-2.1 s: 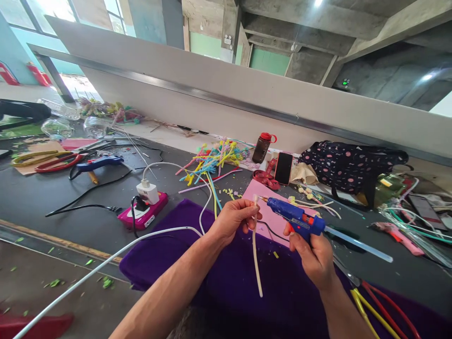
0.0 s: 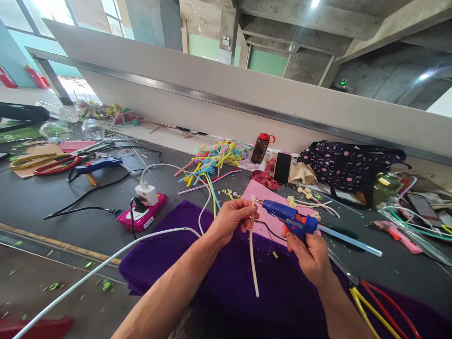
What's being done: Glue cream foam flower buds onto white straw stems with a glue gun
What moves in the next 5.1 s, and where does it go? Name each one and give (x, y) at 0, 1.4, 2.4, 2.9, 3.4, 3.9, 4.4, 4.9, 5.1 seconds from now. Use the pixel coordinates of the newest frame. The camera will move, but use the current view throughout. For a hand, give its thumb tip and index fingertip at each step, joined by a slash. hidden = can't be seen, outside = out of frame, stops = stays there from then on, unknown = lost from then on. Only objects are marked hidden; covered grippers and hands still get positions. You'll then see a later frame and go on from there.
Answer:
blue hot glue gun: (290, 218) (281, 207) (277, 207) stops
white stem with flower bud: (251, 249) (254, 246) (252, 252) (253, 258) (251, 257) (249, 257) (249, 256) (250, 263) (250, 264)
small yellow foam piece: (275, 254) (275, 254) (280, 243) (282, 237) (268, 226) (270, 252) (271, 267) stops
left hand: (257, 206)/(256, 212) (260, 208)/(258, 214) (266, 217)/(262, 220) (269, 219)/(264, 226) (266, 217)/(263, 225) (267, 218)/(262, 224) (267, 218)/(263, 226) (269, 220)/(266, 229) (269, 220)/(267, 229)
right hand: (289, 236)/(286, 236) (287, 210)/(284, 212) (277, 253)/(276, 254) (284, 235)/(283, 237) (272, 229)/(272, 228) (275, 255)/(273, 255) (262, 230)/(262, 228) (276, 223)/(275, 221) (273, 225)/(274, 218)

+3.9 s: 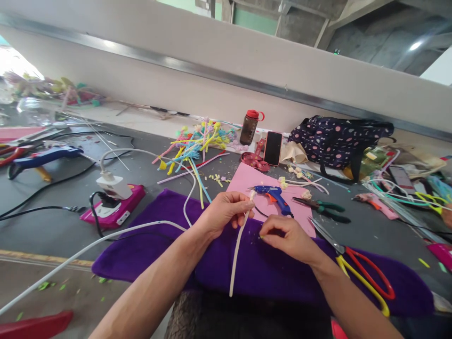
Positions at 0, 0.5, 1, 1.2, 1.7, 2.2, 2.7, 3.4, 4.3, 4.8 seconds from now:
white stem with flower bud: (237, 245) (237, 244) (238, 251) (238, 252) (240, 255) (238, 257) (213, 245) (212, 248) (211, 247) (208, 242)
small yellow foam piece: (260, 236) (261, 251) stops
small pale lilac foam petal: hidden hidden hidden (260, 206) (256, 210) (258, 210) (264, 209) (263, 216) (263, 216) (262, 211)
left hand: (255, 203)/(251, 210) (255, 203)/(251, 212) (257, 205)/(254, 214) (258, 205)/(256, 214) (259, 206)/(255, 215) (259, 207)/(255, 216) (260, 215)/(261, 221) (261, 219)/(261, 226) (259, 219)/(261, 226) (257, 213)/(259, 222)
right hand: (265, 239)/(263, 238) (252, 214)/(252, 212) (265, 208)/(264, 205) (262, 209)/(263, 202) (259, 211)/(260, 207) (261, 212)/(260, 211) (274, 206)/(272, 206) (273, 216)/(270, 220) (272, 215)/(269, 220) (282, 204)/(273, 202)

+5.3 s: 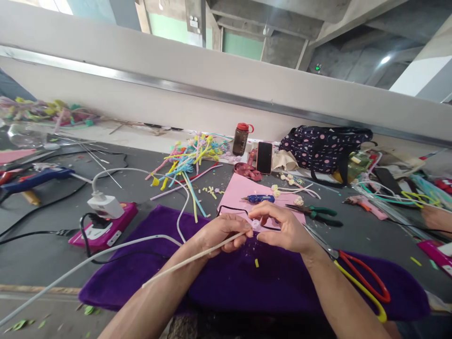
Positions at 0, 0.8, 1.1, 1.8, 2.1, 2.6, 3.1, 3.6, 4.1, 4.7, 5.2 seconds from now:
white stem with flower bud: (201, 254) (201, 255) (201, 255) (207, 261) (226, 264) (226, 263) (234, 259) (235, 256) (234, 274) (236, 269) (235, 267)
small pale lilac foam petal: (255, 224) (255, 227) (255, 227) (255, 223) (251, 222) (251, 216) (249, 212) (238, 207) hidden hidden hidden
left hand: (249, 228)/(252, 237) (250, 228)/(251, 237) (250, 227)/(251, 237) (251, 227)/(251, 235) (251, 232)/(248, 235) (254, 226)/(249, 228) (251, 220)/(246, 225) (245, 221)/(240, 223) (261, 235)/(256, 239) (260, 230)/(254, 235) (258, 223)/(251, 232)
right hand: (259, 237)/(250, 219) (259, 235)/(251, 225) (259, 235)/(250, 224) (272, 229)/(262, 200) (271, 228)/(260, 207) (262, 223)/(263, 224) (265, 218)/(264, 220) (281, 203)/(278, 205) (268, 212)/(268, 215) (279, 203)/(278, 207) (271, 211)/(275, 213)

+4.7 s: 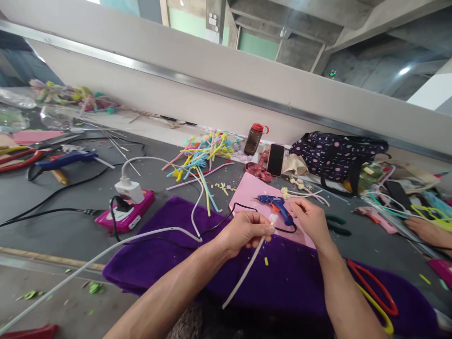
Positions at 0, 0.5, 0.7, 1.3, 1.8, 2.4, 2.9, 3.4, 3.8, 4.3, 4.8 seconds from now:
white stem with flower bud: (251, 262) (251, 260) (252, 262) (253, 271) (250, 263) (252, 251) (250, 252) (252, 252) (251, 253) (251, 250) (254, 243)
left hand: (276, 228)/(269, 232) (274, 221)/(266, 229) (275, 223)/(267, 231) (281, 239)/(275, 242) (277, 228)/(271, 232) (273, 213)/(268, 221) (272, 212)/(267, 220) (275, 215)/(269, 222) (275, 216)/(270, 223) (273, 213)/(268, 220) (264, 200)/(262, 210)
right hand: (292, 205)/(289, 208) (281, 212)/(284, 214) (284, 212)/(285, 216) (283, 213)/(284, 214) (281, 210)/(282, 208) (231, 186)/(229, 188) (232, 184)/(229, 186) (231, 191)/(230, 190) (231, 188)/(230, 188) (235, 186)/(233, 183) (272, 199)/(271, 197)

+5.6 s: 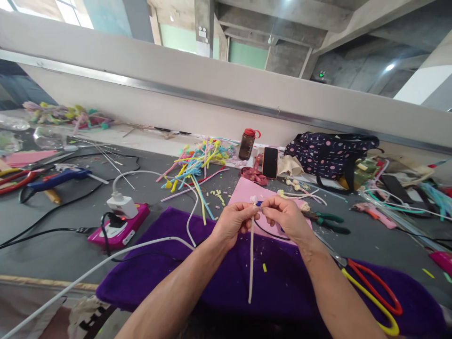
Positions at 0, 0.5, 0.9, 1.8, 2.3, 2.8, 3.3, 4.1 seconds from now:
blue hot glue gun: (259, 203) (259, 203) (259, 203) (259, 203) (259, 203) (273, 208) (280, 191) (293, 206)
white stem with flower bud: (251, 250) (253, 252) (255, 251) (254, 256) (253, 253) (252, 249) (251, 251) (262, 235)
right hand: (263, 210)/(264, 212) (264, 210)/(263, 212) (266, 205)/(262, 209) (265, 207)/(262, 211) (277, 197)/(272, 204) (276, 217)/(284, 222) (287, 200)/(286, 200) (287, 223)/(277, 218)

